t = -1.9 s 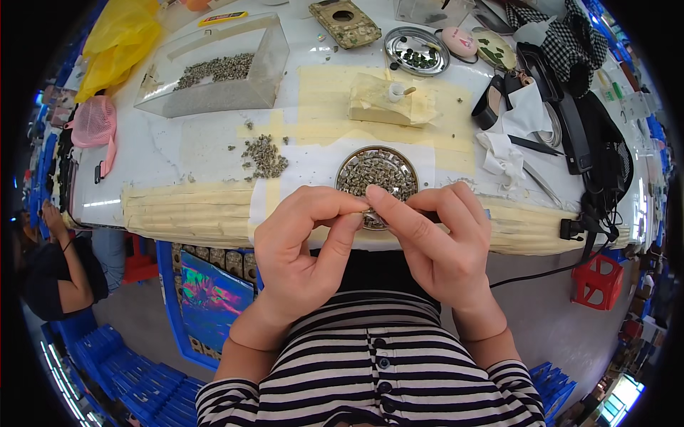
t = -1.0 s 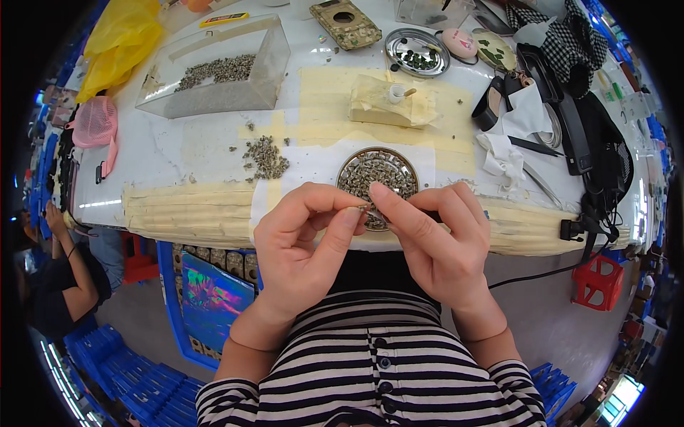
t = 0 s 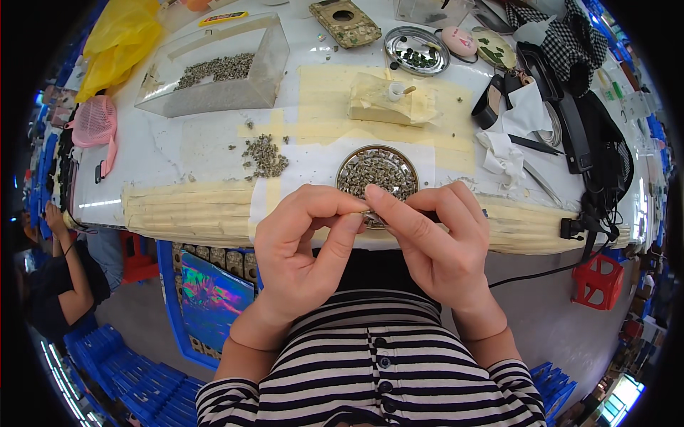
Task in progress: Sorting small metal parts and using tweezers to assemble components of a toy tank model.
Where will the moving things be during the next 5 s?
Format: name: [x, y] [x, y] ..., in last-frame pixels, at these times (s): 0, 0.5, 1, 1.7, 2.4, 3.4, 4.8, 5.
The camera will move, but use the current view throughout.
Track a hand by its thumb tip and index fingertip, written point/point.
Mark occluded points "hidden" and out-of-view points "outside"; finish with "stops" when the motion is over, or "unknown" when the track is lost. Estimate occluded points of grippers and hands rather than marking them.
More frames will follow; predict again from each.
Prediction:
small grey metal track link: [364, 211] [364, 212] [355, 209] [349, 198] [347, 201] [348, 206] [351, 213] [349, 217]
left hand: [353, 217]/[357, 205] [353, 218]/[357, 204] [343, 209]/[351, 208] [336, 204]/[346, 192] [339, 212]/[337, 197] [339, 218]/[341, 203] [341, 223]/[342, 212] [339, 225]/[339, 214]
right hand: [398, 220]/[379, 192] [401, 223]/[376, 191] [405, 217]/[389, 184] [394, 229]/[372, 178] [395, 227]/[363, 188] [404, 228]/[364, 194] [400, 232]/[360, 199] [398, 236]/[359, 202]

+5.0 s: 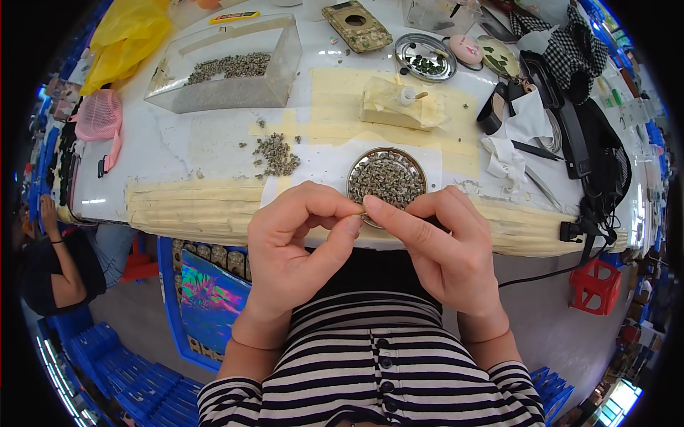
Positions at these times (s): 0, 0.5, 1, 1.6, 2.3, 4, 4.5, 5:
silver craft knife: hidden hidden hidden hidden [475, 191] [497, 208] stops
small grey metal track link: [361, 216] [363, 215] [364, 214] [362, 210] [335, 195] hidden hidden hidden
left hand: [351, 223]/[352, 213] [353, 224]/[354, 213] [354, 221]/[354, 211] [353, 218]/[353, 210] [328, 201]/[328, 191] [150, 214]/[151, 196] [150, 219]/[150, 196] [176, 215]/[177, 197]
right hand: [407, 236]/[373, 200] [417, 230]/[378, 201] [416, 233]/[381, 200] [411, 226]/[377, 193] [485, 212]/[473, 170] unknown

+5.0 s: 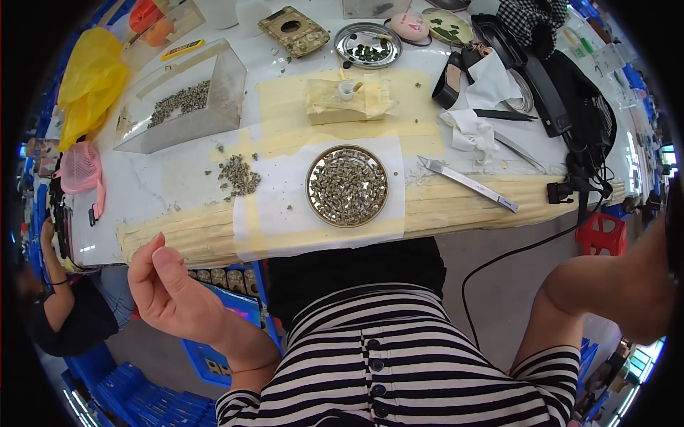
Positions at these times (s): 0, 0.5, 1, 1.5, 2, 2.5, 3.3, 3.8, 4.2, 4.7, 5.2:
black tweezers: [503, 114] [503, 114] [503, 114] [503, 114] [503, 114] [500, 113] [547, 168] [495, 132] [483, 124] stops
left hand: [156, 252]/[154, 236] [292, 245]/[288, 237] [352, 237]/[353, 220] [340, 226]/[347, 211] [301, 206]/[303, 209] [276, 221]/[278, 219] [306, 251]/[299, 239] [308, 240]/[299, 232] [318, 233]/[312, 225] [316, 235]/[311, 225] [311, 237]/[307, 228]

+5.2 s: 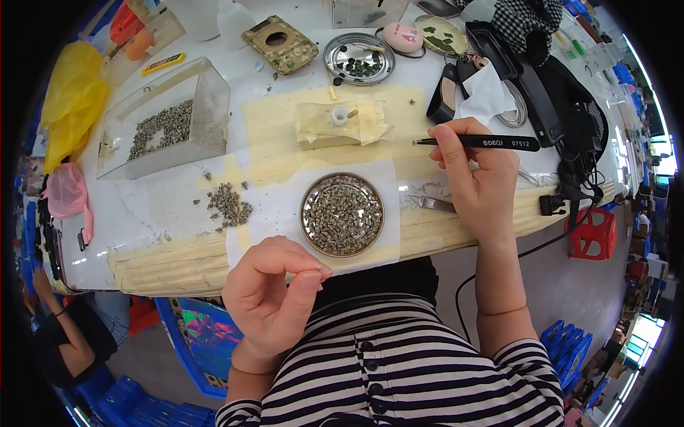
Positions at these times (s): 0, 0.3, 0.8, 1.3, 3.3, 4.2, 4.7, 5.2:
black tweezers: [481, 141] [483, 144] [406, 288] [438, 241] [391, 207] [398, 213] [383, 233] [399, 216]
tiny grey metal piece: [415, 142] [416, 142] [318, 243] hidden hidden hidden hidden hidden
left hand: [312, 274]/[308, 265] [314, 273]/[310, 267] [298, 216]/[319, 218] [199, 222]/[221, 217] unknown
right hand: [442, 131]/[438, 139] [445, 133]/[439, 138] [394, 283]/[369, 243] [414, 238]/[407, 204] [372, 226]/[373, 204] [380, 226]/[382, 214] [365, 247]/[361, 220] [380, 222]/[384, 205]

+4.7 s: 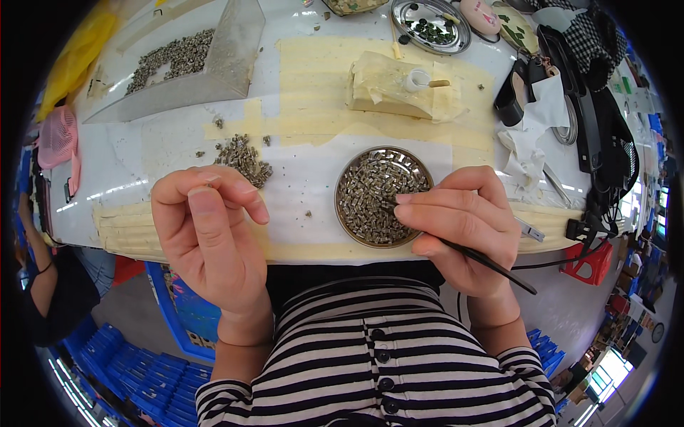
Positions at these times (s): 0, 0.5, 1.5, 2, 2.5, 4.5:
black tweezers: [462, 249] [484, 231] [469, 242] [479, 246] [464, 238] [483, 237]
right hand: [405, 241]/[411, 211] [431, 217]/[440, 198] [413, 238]/[420, 213] [418, 242]/[426, 222] [406, 238]/[414, 214] [429, 225]/[436, 207]

